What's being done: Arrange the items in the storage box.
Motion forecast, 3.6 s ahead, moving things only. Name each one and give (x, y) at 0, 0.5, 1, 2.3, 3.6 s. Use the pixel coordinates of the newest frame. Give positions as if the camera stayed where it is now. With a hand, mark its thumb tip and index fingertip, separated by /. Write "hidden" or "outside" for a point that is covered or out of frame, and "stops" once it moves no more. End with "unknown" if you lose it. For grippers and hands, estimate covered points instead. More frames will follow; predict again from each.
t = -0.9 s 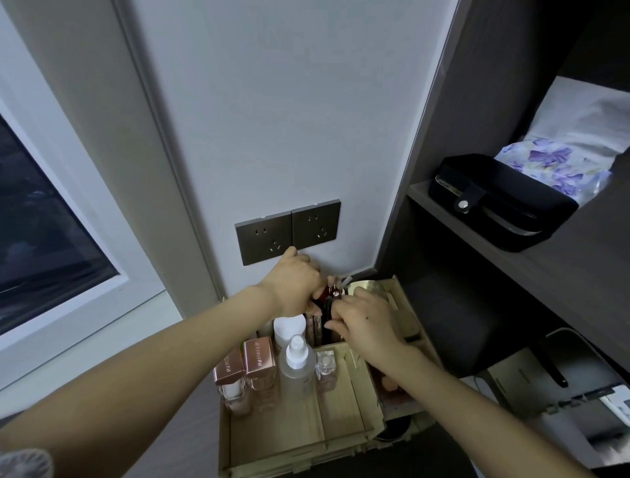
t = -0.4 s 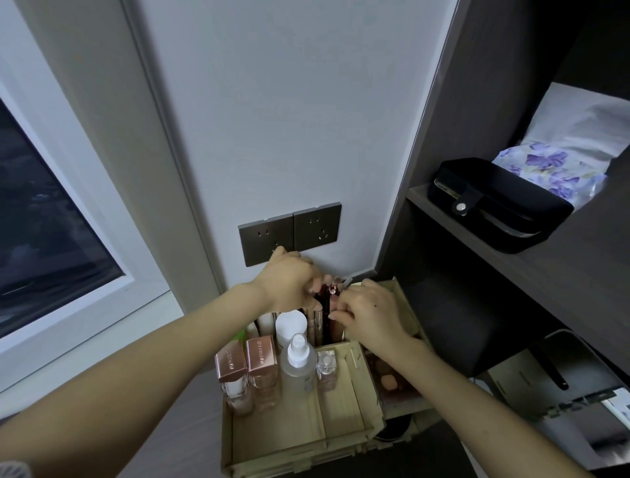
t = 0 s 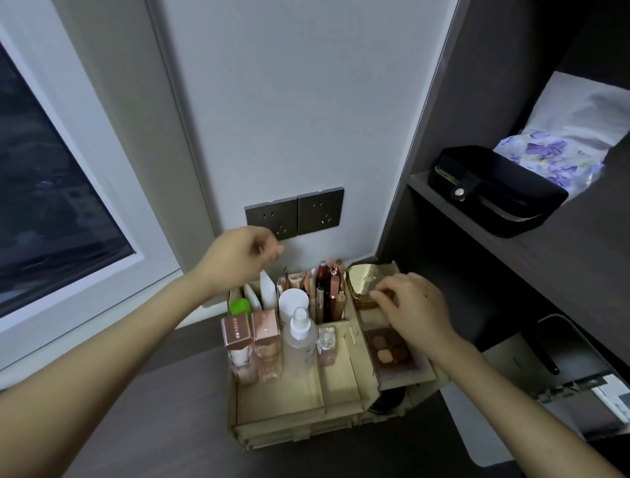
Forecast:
wooden cosmetics storage box: (330, 357) (330, 357) (331, 354) (337, 342) (340, 346)
left hand: (282, 245)/(274, 254) (221, 365)/(220, 383) (236, 378)/(244, 391) (264, 377)/(267, 396) (277, 375)/(267, 389)
right hand: (371, 289)/(372, 291) (441, 367)/(444, 376) (434, 364)/(428, 357) (436, 336)/(437, 318) (454, 318)/(455, 317)

